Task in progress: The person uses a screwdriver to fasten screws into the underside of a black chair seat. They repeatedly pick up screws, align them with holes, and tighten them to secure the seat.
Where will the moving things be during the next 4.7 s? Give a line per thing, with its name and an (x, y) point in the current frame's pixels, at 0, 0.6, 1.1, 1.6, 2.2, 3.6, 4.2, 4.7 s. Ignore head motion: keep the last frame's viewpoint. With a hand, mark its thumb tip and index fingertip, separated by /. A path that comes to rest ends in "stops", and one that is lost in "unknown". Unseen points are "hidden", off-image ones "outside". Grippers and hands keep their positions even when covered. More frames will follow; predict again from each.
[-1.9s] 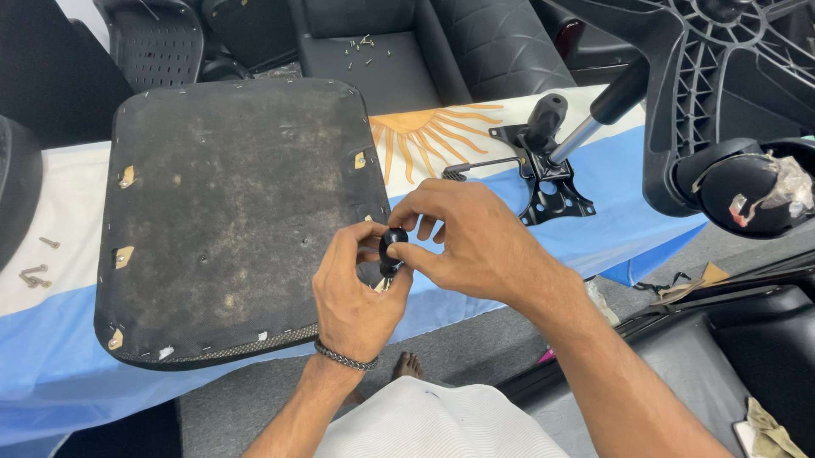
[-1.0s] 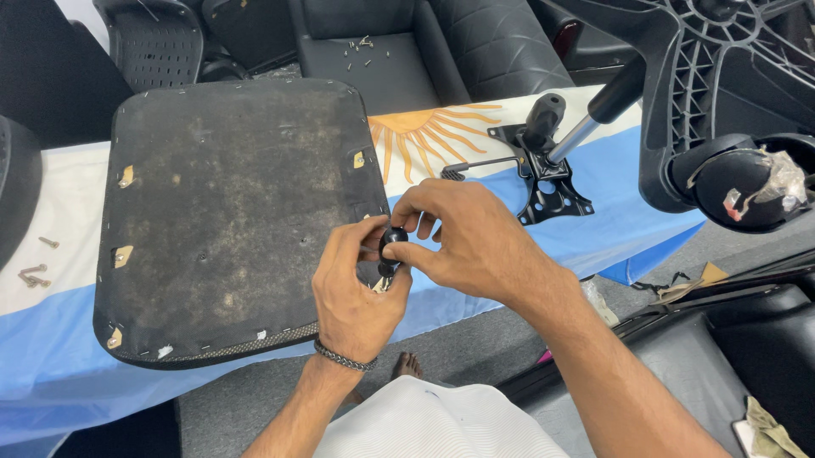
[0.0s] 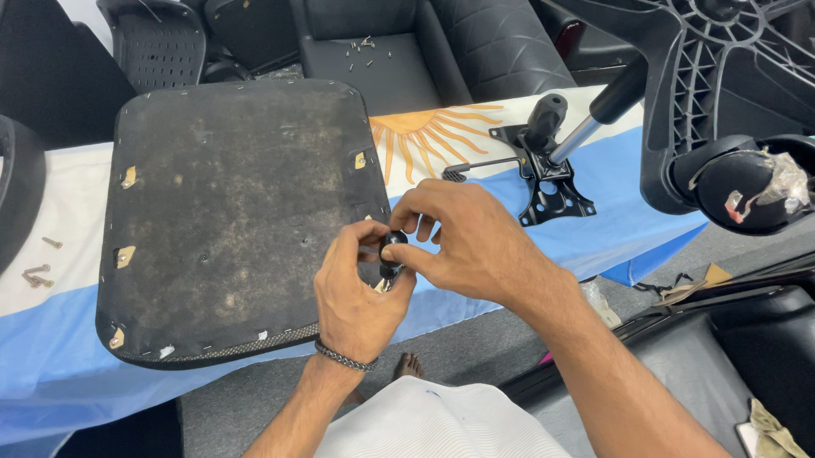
right hand: (392, 254)/(400, 231) (398, 254)/(394, 221) (395, 253)/(388, 228) (393, 250)/(394, 225) (398, 250)/(402, 226) (390, 246)/(407, 228) (393, 251)/(384, 227) (392, 247)/(390, 222)

